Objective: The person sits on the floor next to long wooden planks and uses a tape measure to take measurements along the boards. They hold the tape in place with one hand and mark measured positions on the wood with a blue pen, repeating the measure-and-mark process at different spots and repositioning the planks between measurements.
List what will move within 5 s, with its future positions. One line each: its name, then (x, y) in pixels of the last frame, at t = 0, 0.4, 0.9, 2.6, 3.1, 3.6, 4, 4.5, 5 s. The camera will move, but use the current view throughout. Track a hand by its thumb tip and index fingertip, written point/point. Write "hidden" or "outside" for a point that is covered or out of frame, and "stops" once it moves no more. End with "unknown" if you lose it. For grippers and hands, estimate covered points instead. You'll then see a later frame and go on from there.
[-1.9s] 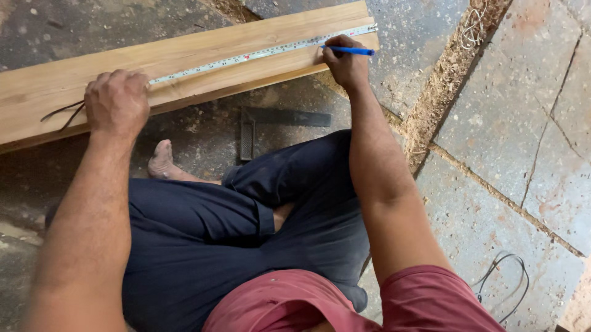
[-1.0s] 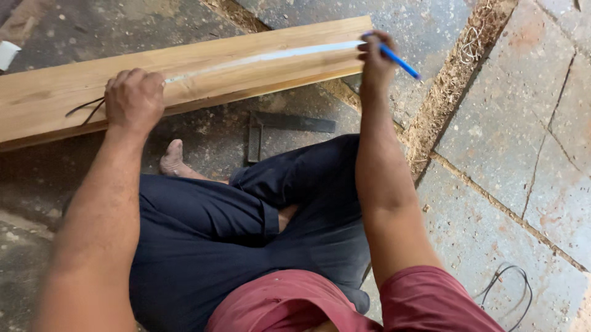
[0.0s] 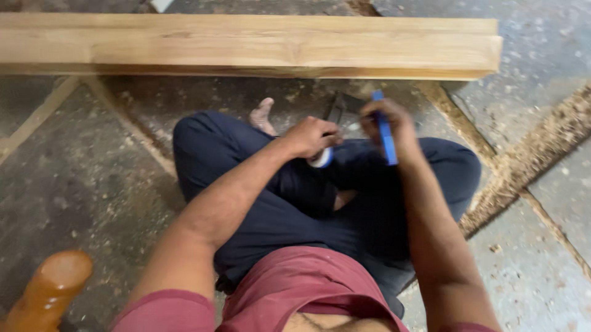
white and blue tape measure: (321, 158) (294, 109) (301, 119) (260, 68) (262, 79) (264, 91) (265, 101) (273, 120) (283, 121)
blue pen: (385, 131) (397, 122) (369, 135) (347, 113) (313, 77) (314, 80) (380, 104) (351, 103) (343, 112)
left hand: (340, 141)/(334, 136) (293, 84)/(296, 85) (297, 90)/(297, 93) (248, 66)/(242, 62) unknown
right hand: (369, 116)/(367, 112) (381, 107)/(384, 98) (359, 123)/(356, 113) (318, 92)/(316, 88) (290, 71)/(294, 70) (293, 73)/(296, 73) (349, 97)/(348, 97) (325, 100)/(326, 97) (321, 109)/(321, 104)

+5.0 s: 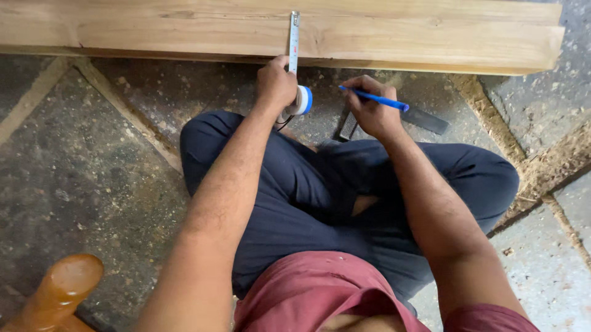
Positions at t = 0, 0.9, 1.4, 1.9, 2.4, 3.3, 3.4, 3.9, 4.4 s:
white and blue tape measure: (301, 100) (310, 101) (313, 102) (320, 101) (322, 108) (323, 111) (323, 111) (329, 112) (345, 116)
blue pen: (374, 98) (345, 38) (343, 40) (419, 53) (379, 58) (359, 54) (357, 54) (425, 36) (395, 57)
left hand: (293, 69)/(291, 58) (296, 73)/(294, 67) (296, 73)/(295, 68) (306, 71)/(307, 60) (316, 77)/(313, 70) (315, 81)/(310, 74) (315, 82)/(310, 74) (325, 81)/(323, 74) (338, 85)/(335, 78)
right hand: (348, 92)/(348, 86) (314, 38)/(317, 33) (315, 41)/(316, 36) (377, 49)/(377, 46) (347, 52)/(348, 46) (331, 51)/(332, 42) (331, 51)/(332, 41) (380, 29)/(381, 24) (363, 48)/(366, 42)

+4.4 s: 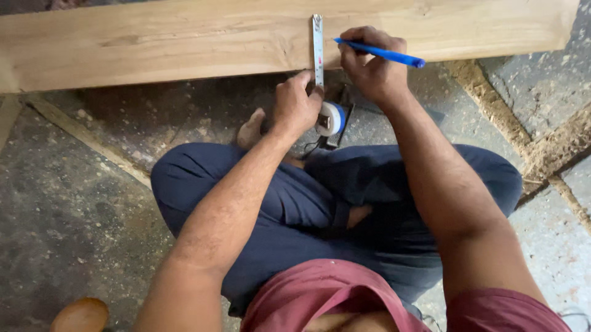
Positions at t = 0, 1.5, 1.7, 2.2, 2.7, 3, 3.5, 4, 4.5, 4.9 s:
white and blue tape measure: (331, 119) (341, 119) (352, 117) (347, 120) (346, 120) (351, 120) (366, 119) (382, 120) (379, 117) (379, 116)
blue pen: (380, 52) (443, 17) (427, 18) (390, 40) (383, 46) (452, 20) (412, 28) (417, 23) (430, 33) (428, 36)
left hand: (320, 86)/(316, 78) (334, 85)/(332, 76) (341, 85)/(341, 79) (335, 88)/(335, 79) (334, 87)/(334, 74) (341, 87)/(341, 77) (357, 88)/(356, 80) (371, 86)/(372, 79) (370, 86)/(371, 79) (370, 84)/(372, 74)
right hand: (343, 45)/(345, 37) (388, 16)/(390, 14) (378, 20)/(381, 18) (358, 45)/(357, 37) (354, 46)/(353, 39) (398, 28)/(403, 18) (383, 37)/(388, 29) (405, 29)/(408, 22) (393, 44)/(397, 37) (390, 46)/(393, 37)

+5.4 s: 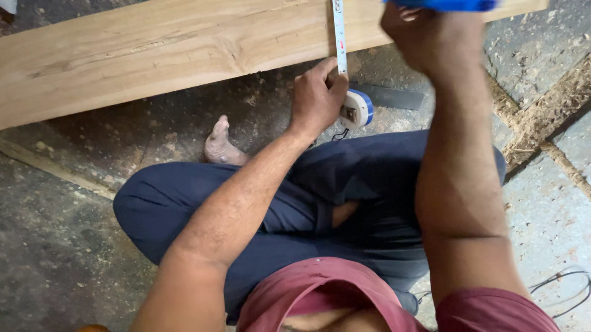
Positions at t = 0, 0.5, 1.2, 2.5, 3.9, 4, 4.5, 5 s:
white and blue tape measure: (356, 108) (367, 106) (373, 105) (386, 103) (401, 98) (395, 97) (400, 97) (381, 93)
blue pen: (441, 4) (432, 6) (419, 9) (412, 9) (422, 2) (426, 2) (427, 1) outside
left hand: (342, 76)/(343, 67) (360, 72)/(358, 66) (364, 73)/(363, 58) (380, 70)/(381, 59) (396, 63)/(394, 56) (391, 64)/(388, 53) (396, 59)/(392, 43) (360, 66)/(361, 57)
right hand: (400, 5)/(398, 5) (400, 6)/outside (383, 25)/(386, 15) (416, 14)/(419, 11) (432, 8)/(434, 6) (418, 9)/(423, 1) (409, 10)/(417, 4) outside

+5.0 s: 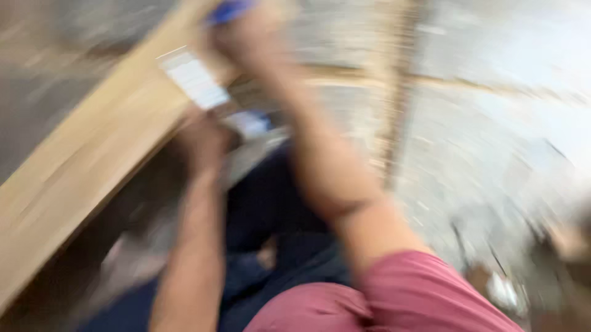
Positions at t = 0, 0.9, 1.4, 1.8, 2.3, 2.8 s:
white and blue tape measure: (248, 124) (222, 125) (239, 122) (257, 112) (232, 117) (260, 113)
blue pen: (229, 11) hidden hidden hidden (189, 37) hidden
left hand: (213, 118)/(210, 110) (215, 94)/(213, 91) (212, 98)/(212, 92) (231, 88)/(227, 77) (224, 94)/(220, 83) (230, 85)/(230, 81)
right hand: (210, 23)/(222, 26) (163, 44)/(156, 34) unknown

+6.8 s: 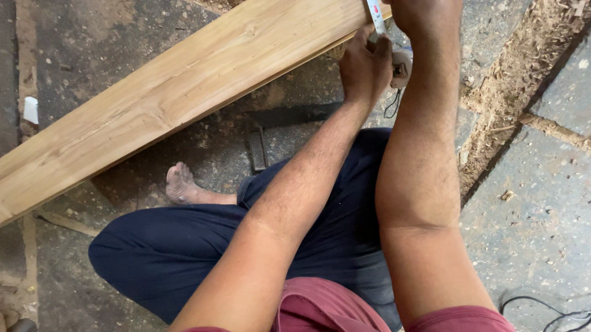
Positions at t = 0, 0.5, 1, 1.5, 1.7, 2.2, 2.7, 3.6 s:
white and blue tape measure: (400, 68) (402, 67) (374, 72) (176, 175) (225, 132) (254, 119) hidden hidden
blue pen: hidden hidden outside (275, 52) (248, 130) (301, 104) (308, 117) (330, 43)
left hand: (387, 23)/(383, 17) (389, 30)/(382, 18) (353, 33)/(348, 17) (170, 148)/(171, 141) (214, 140)/(220, 132) (240, 135)/(248, 124) (256, 137)/(247, 131) (243, 173)/(229, 142)

